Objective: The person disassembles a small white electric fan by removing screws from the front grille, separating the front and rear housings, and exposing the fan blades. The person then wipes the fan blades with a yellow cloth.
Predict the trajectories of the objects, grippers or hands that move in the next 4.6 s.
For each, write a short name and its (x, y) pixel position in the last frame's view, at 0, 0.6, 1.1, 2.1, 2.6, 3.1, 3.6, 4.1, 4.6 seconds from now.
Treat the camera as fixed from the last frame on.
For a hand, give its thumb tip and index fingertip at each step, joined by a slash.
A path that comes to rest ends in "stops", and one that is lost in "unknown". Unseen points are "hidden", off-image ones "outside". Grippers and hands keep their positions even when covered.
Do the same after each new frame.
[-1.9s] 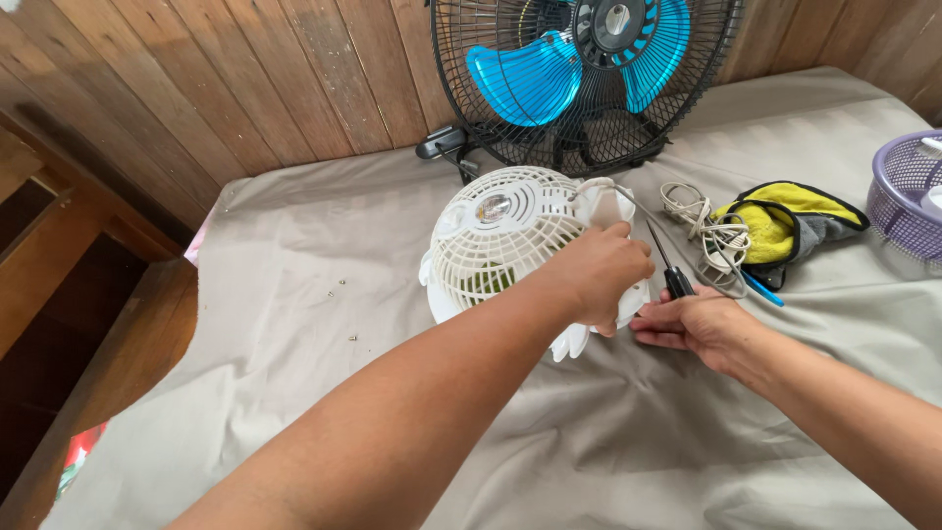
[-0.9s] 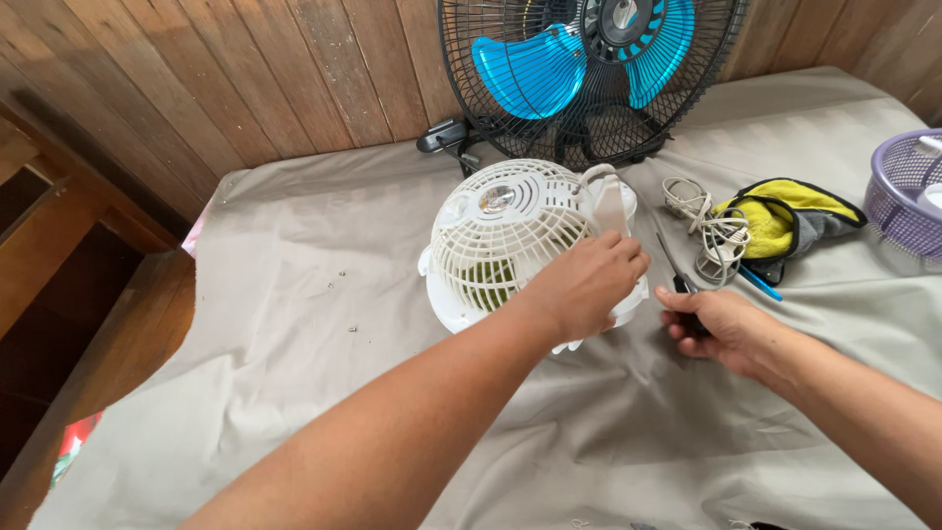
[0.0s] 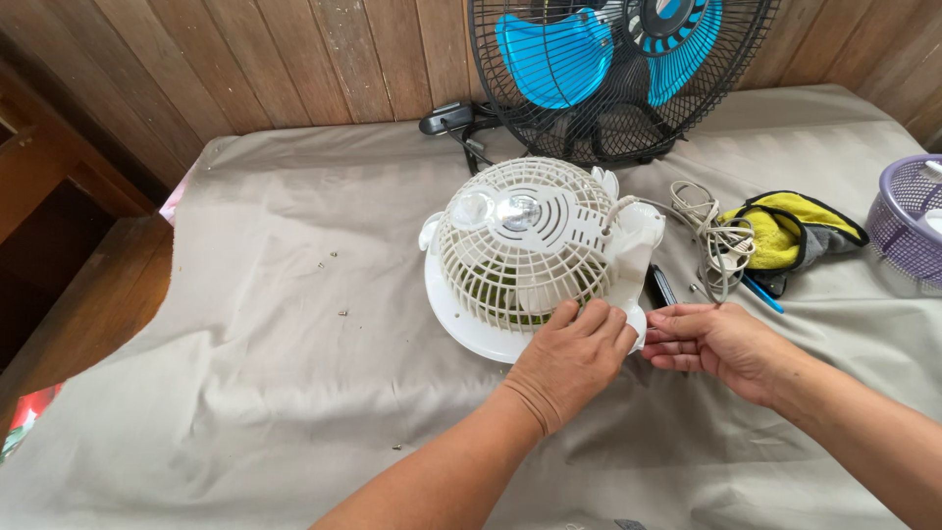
white fan rear housing with blades: (533, 256) (535, 254) (535, 244) (505, 268) (522, 277) (473, 298) (453, 279) (441, 262) (418, 260)
white and green front grille: (497, 286) (497, 286) (497, 286) (497, 286) (497, 286) (497, 286) (560, 218) (599, 219) (602, 224)
left hand: (608, 350)/(612, 339) (443, 283)/(424, 270) (439, 278)/(445, 257) (373, 272)/(408, 265) (376, 284)/(404, 278) (337, 257)/(364, 257) (344, 207)/(372, 220) (334, 178)/(361, 204) (314, 183)/(341, 195)
right hand: (659, 316)/(646, 320) (622, 328)/(643, 306) (638, 308)/(639, 299) (649, 267)/(660, 212) (623, 254)/(651, 223) (599, 288)/(623, 259) (602, 332)/(615, 302) (593, 330)/(612, 281) (580, 324)/(608, 280)

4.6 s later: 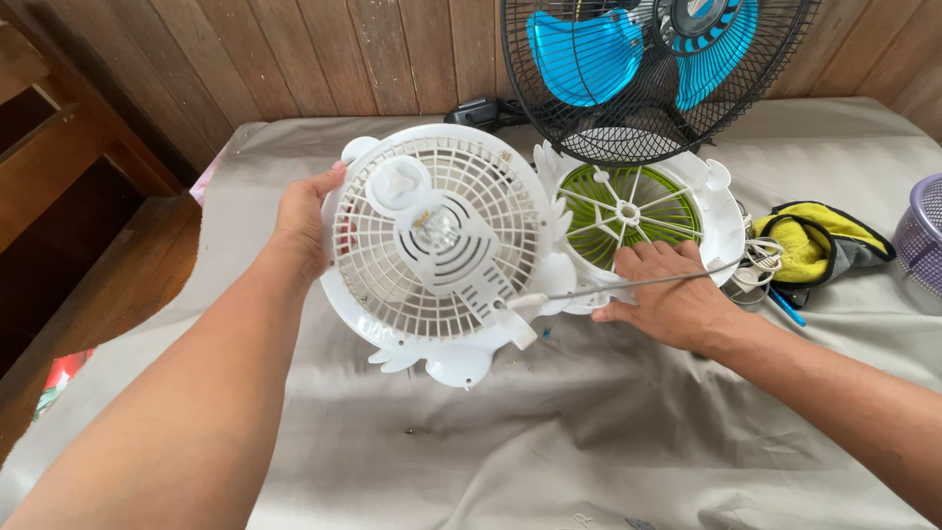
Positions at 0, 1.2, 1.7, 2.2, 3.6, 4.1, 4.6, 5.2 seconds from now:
white fan rear housing with blades: (439, 244) (427, 273) (439, 271) (427, 269) (435, 265) stops
white and green front grille: (630, 215) (593, 210) stops
black-handled screwdriver: (694, 301) (694, 301) (729, 327) hidden (810, 243) (512, 310) (476, 300) (475, 289)
left hand: (341, 160)/(366, 175) (508, 288)/(493, 234) (535, 323)/(527, 247) (492, 305)/(514, 261) (523, 328)/(536, 309) (535, 331)/(544, 317) stops
right hand: (597, 317)/(628, 275) (755, 318)/(751, 307) (709, 312)/(743, 318) (772, 297)/(800, 308) (817, 255)/(825, 247) (623, 287)/(634, 273) (604, 268)/(626, 266) (590, 256)/(617, 262)

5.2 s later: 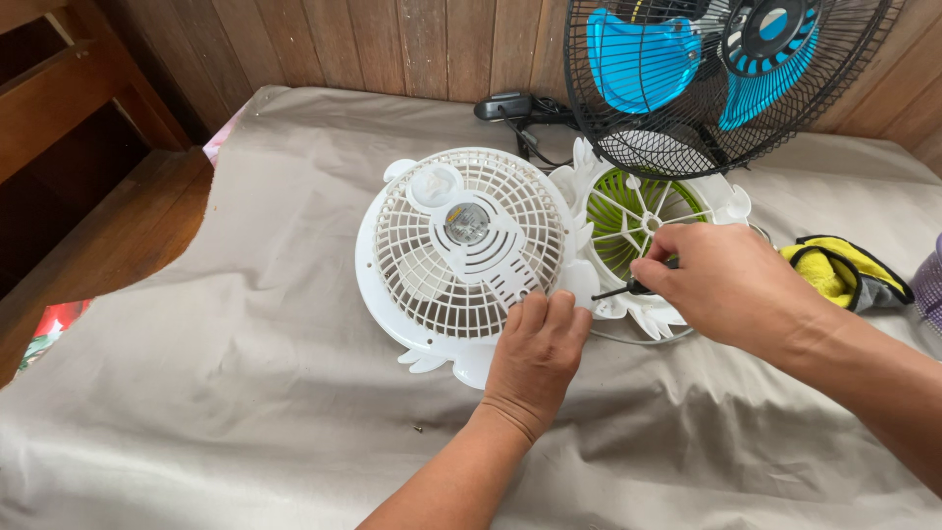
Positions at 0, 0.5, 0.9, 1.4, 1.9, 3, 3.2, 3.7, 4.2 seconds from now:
black-handled screwdriver: (642, 284) (608, 278) (607, 275) (607, 274) (616, 275) (610, 279) (624, 273) (613, 276) (604, 276)
right hand: (637, 267)/(660, 276) (604, 276)/(629, 262) (593, 287)/(604, 243) (605, 287)/(597, 254) (621, 262)/(629, 244) (608, 277)/(604, 250) (618, 258)/(625, 229) (624, 284)/(613, 245) (609, 281)/(597, 244)

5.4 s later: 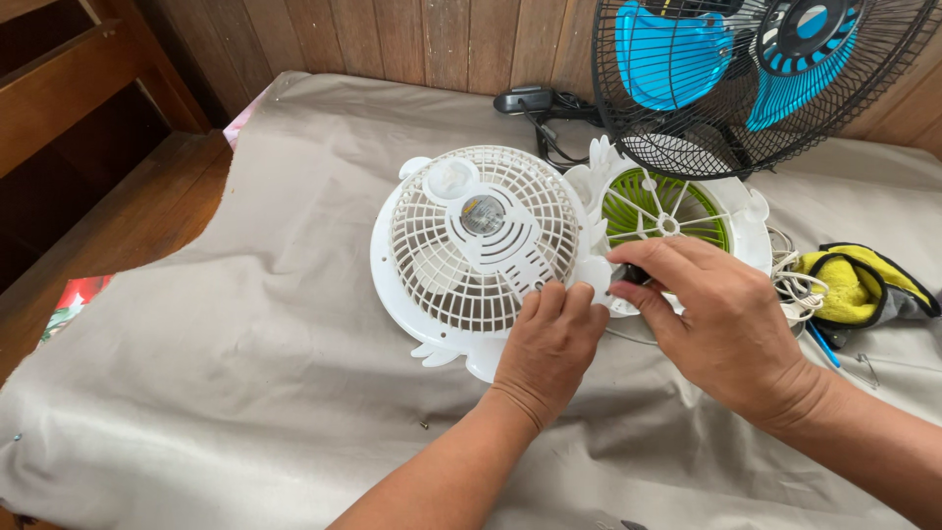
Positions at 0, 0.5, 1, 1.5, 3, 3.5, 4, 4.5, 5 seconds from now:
white fan rear housing with blades: (481, 250) (481, 251) (477, 247) (478, 249) (546, 242) (547, 226) (549, 215) (550, 171) (461, 228)
black-handled screwdriver: (630, 274) (630, 283) (605, 287) (630, 291) hidden hidden (862, 388) stops
left hand: (579, 335)/(590, 325) (577, 334)/(585, 326) (579, 331)/(585, 322) (575, 333)/(585, 326) (627, 293)/(658, 254) (409, 383)/(414, 387) (405, 426)/(411, 430) (427, 423)/(422, 423) (409, 343)/(404, 340)
right hand: (619, 290)/(622, 254) (636, 262)/(618, 235) (617, 270)/(622, 241) (632, 273)/(641, 260) (684, 246)/(657, 243) (685, 200)/(651, 196) (675, 190)/(654, 190) (645, 191)/(646, 180) (574, 296)/(576, 264)

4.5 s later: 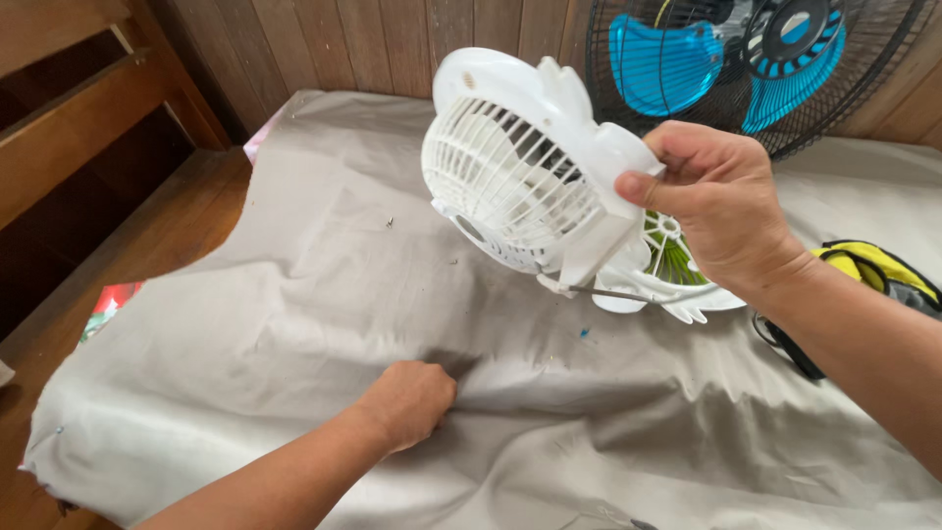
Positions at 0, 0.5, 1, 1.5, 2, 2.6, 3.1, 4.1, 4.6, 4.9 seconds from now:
white fan rear housing with blades: (533, 169) (450, 225) (459, 218) (455, 210) (468, 171) (639, 203) (930, 287) outside outside outside
white and green front grille: (665, 258) (665, 258) (665, 258) (665, 258) (665, 258) (665, 258) (665, 258) (652, 229) (614, 229) (617, 229)
bundled white power cord: (779, 271) (779, 271) (779, 271) (779, 271) (828, 273) (841, 310) (870, 258) stops
left hand: (432, 413)/(427, 413) (413, 337)/(409, 335) (390, 266)/(386, 271) (379, 216)/(390, 219) (362, 162)/(359, 151) (464, 207)/(478, 193) (666, 238)/(666, 232) (548, 273)/(567, 280) (510, 296)/(529, 287) (540, 296)/(551, 288)
right hand: (621, 184)/(622, 174) (565, 287)/(565, 257) (605, 263)/(574, 235) (637, 315)/(623, 259) (696, 323)/(687, 313) (844, 338)/(840, 305) (938, 294)/(910, 303) outside/(926, 335) outside outside

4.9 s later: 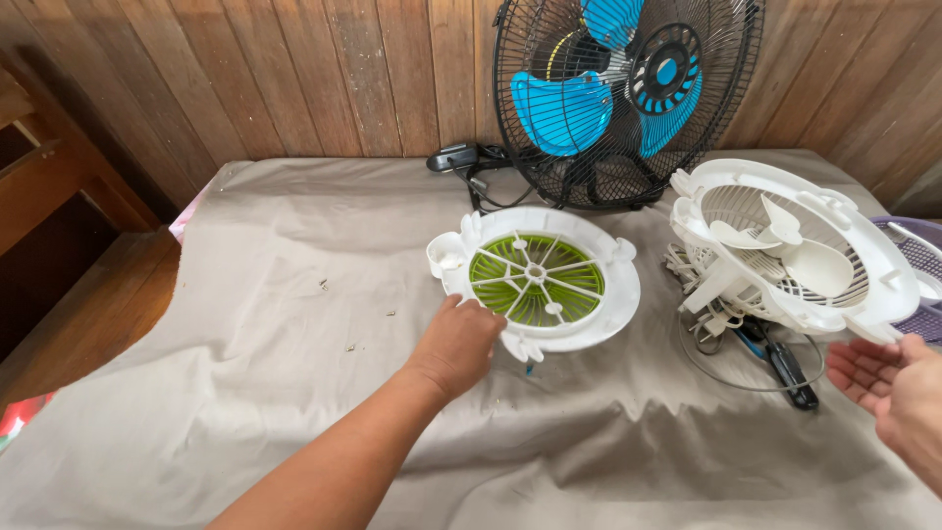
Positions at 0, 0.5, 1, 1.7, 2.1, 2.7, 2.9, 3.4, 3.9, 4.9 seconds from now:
white fan rear housing with blades: (787, 250) (792, 249) (827, 230) (849, 140) (803, 176) (782, 193) stops
white and green front grille: (536, 277) (547, 253) (522, 277) (517, 281) (524, 279) (523, 279) (519, 279) (519, 234) (550, 285) (611, 258)
yellow and grey cloth: (759, 286) (759, 286) (759, 286) (759, 286) (759, 286) (775, 284) (803, 234) (664, 189) (641, 247) (641, 247)
left hand: (484, 344)/(494, 335) (463, 262)/(483, 244) (434, 314)/(451, 306) (442, 336)/(467, 325) (492, 341)/(500, 341) (506, 370)/(517, 328) (505, 335)/(517, 315) (473, 248)/(475, 221) (524, 307)/(539, 300) (472, 311)/(479, 301)
right hand: (918, 336)/(858, 348) (861, 310)/(832, 327) (871, 324)/(831, 325) (899, 187)/(851, 203) (853, 185)/(812, 211) (774, 302)/(800, 285) (807, 234)/(826, 223) (714, 220)/(714, 193) (675, 290)/(655, 314) (727, 280)/(673, 294)

